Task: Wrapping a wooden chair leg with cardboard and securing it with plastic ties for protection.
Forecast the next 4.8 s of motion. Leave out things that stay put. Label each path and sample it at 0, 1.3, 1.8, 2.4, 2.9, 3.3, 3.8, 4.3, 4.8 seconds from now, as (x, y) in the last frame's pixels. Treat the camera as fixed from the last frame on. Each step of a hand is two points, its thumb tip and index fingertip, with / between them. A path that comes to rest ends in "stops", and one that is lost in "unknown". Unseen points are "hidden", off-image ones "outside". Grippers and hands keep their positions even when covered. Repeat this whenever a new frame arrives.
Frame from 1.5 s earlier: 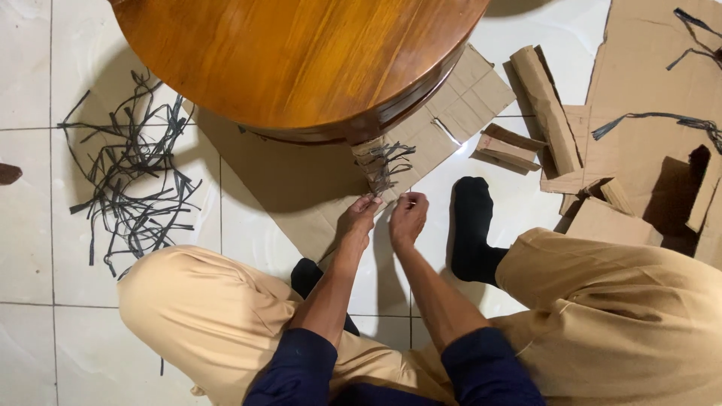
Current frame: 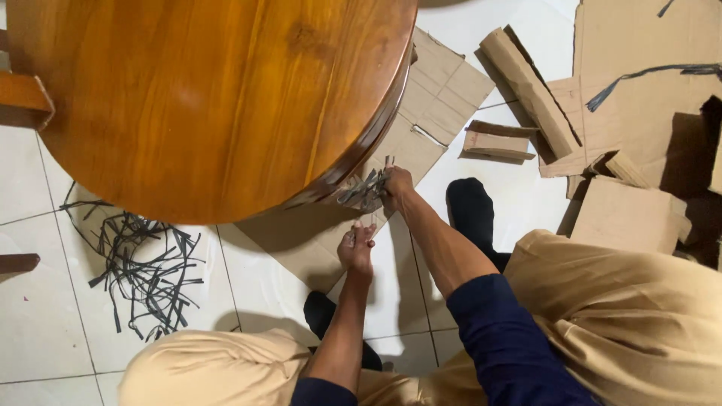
left hand: (357, 222)/(361, 231) (375, 217)/(370, 222) (373, 216)/(370, 222) (369, 213)/(365, 213) (374, 208)/(369, 211) (371, 205)/(367, 207) (371, 205)/(370, 209) (376, 206)/(374, 213) (377, 206)/(372, 210)
right hand: (386, 167)/(379, 170) (388, 211)/(386, 207) (381, 209)/(383, 206) (379, 192)/(377, 197) (380, 193)/(377, 199) (381, 195)/(383, 201) (382, 207)/(381, 213) (381, 206)/(378, 208) (378, 204)/(377, 207)

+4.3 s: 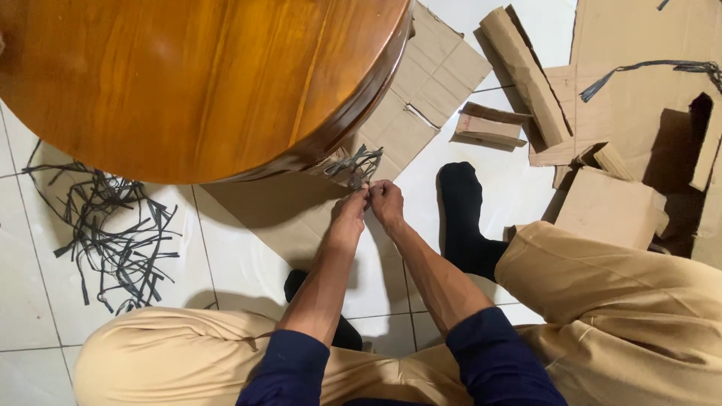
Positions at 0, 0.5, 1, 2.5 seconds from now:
right hand: (373, 187)/(369, 189) (370, 184)/(368, 187) (371, 185)/(368, 187) (377, 172)/(375, 172)

